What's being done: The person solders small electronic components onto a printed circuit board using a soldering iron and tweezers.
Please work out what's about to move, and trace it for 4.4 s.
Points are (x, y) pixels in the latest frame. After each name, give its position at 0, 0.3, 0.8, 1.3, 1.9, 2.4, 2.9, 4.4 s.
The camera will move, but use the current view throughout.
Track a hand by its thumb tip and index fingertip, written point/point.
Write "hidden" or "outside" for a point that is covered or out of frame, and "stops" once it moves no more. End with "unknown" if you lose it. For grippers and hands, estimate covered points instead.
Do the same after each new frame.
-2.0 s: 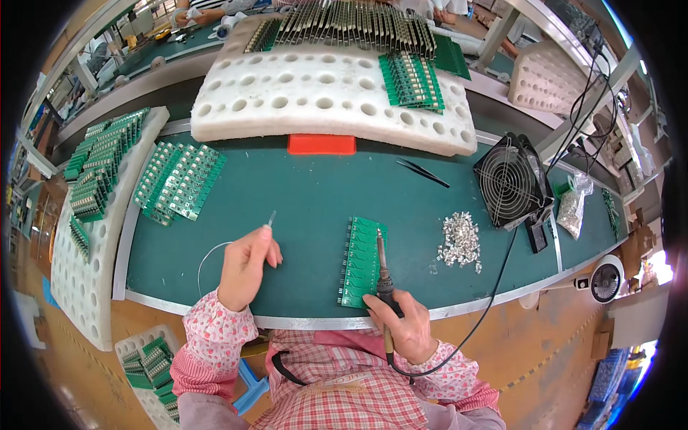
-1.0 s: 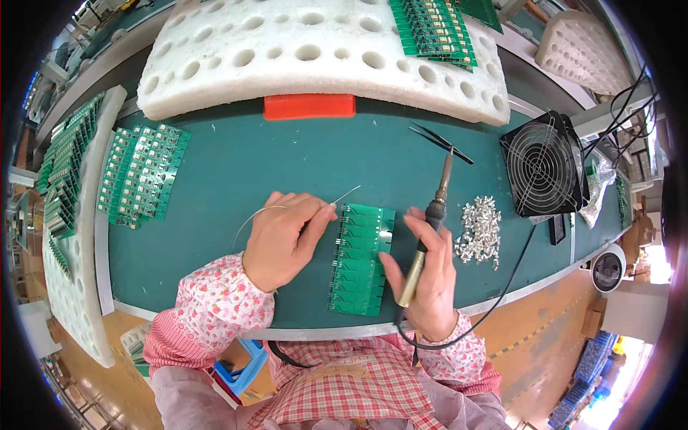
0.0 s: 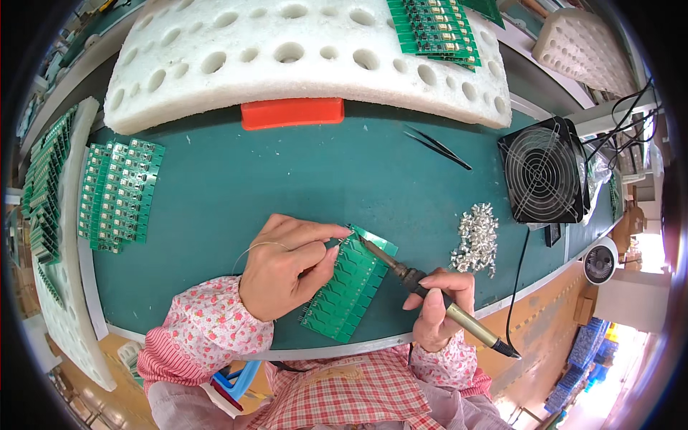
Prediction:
thin solder wire: (277, 244) (279, 248) (281, 249) (282, 249) (281, 248) (282, 244) (284, 238) (286, 233)
right hand: (426, 291)/(430, 278) (425, 283)/(429, 275) (435, 279)/(433, 272) (430, 276)/(429, 270) (429, 287)/(428, 277) (439, 278)/(437, 272) (428, 279)/(429, 272) (434, 279)/(433, 271)

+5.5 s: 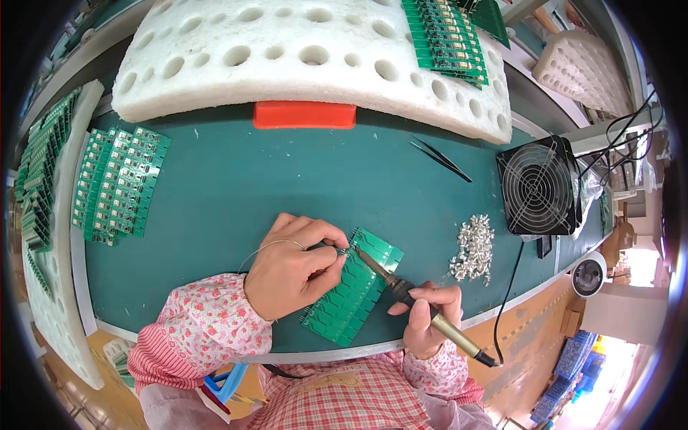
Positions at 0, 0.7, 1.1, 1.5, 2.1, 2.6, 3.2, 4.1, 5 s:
soldering iron: (416, 300) (419, 301) (417, 300) (415, 300) (415, 298) (415, 298) (419, 307) (406, 310) (409, 308)
left hand: (337, 263)/(314, 274) (339, 260)/(320, 272) (340, 262)/(321, 271) (340, 261)/(330, 266) (342, 258)/(331, 265) (341, 254)/(329, 262) (329, 265)/(317, 273) (331, 266)/(321, 271) (335, 264)/(326, 268)
right hand: (414, 294)/(419, 289) (427, 304)/(426, 295) (414, 300)/(418, 291) (416, 301)/(419, 293) (418, 298)/(421, 291) (408, 296)/(417, 289) (425, 306)/(424, 298) (400, 309)/(410, 303) (406, 308)/(414, 300)

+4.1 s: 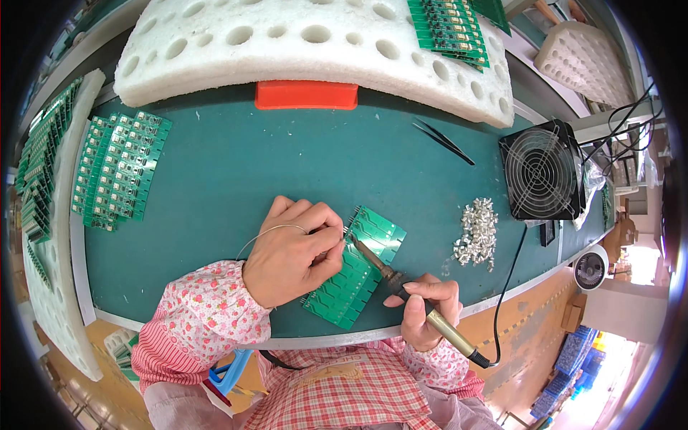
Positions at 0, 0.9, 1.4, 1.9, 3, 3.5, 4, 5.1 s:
soldering iron: (410, 293) (413, 291) (413, 292) (418, 289) (408, 275) (439, 285) (421, 299) (397, 308)
thin solder wire: (288, 226) (289, 224) (290, 223) (289, 220) (296, 302) (254, 261) (259, 215) (268, 222)
left hand: (333, 248)/(323, 252) (337, 246)/(328, 249) (336, 245)/(331, 247) (336, 242)/(328, 244) (334, 302)/(336, 300) (310, 282)/(292, 283) (310, 258)/(292, 262) (313, 259)/(318, 255)
right hand: (404, 292)/(414, 286) (409, 291)/(418, 283) (408, 291)/(417, 283) (418, 289)/(424, 279) (383, 298)/(388, 283) (410, 294)/(427, 287) (420, 299)/(425, 289) (385, 309)/(401, 301)

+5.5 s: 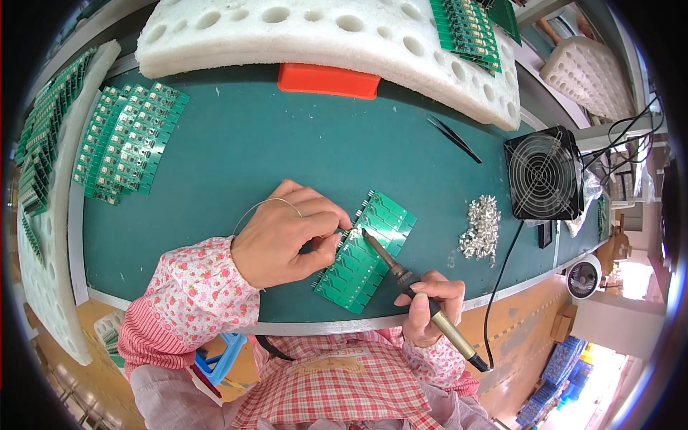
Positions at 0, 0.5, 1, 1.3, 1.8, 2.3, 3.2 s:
right hand: (418, 296)/(424, 283) (406, 286)/(417, 279) (412, 290)/(417, 278) (422, 289)/(427, 280) (405, 284)/(415, 276) (427, 288)/(429, 280) (409, 288)/(416, 281)

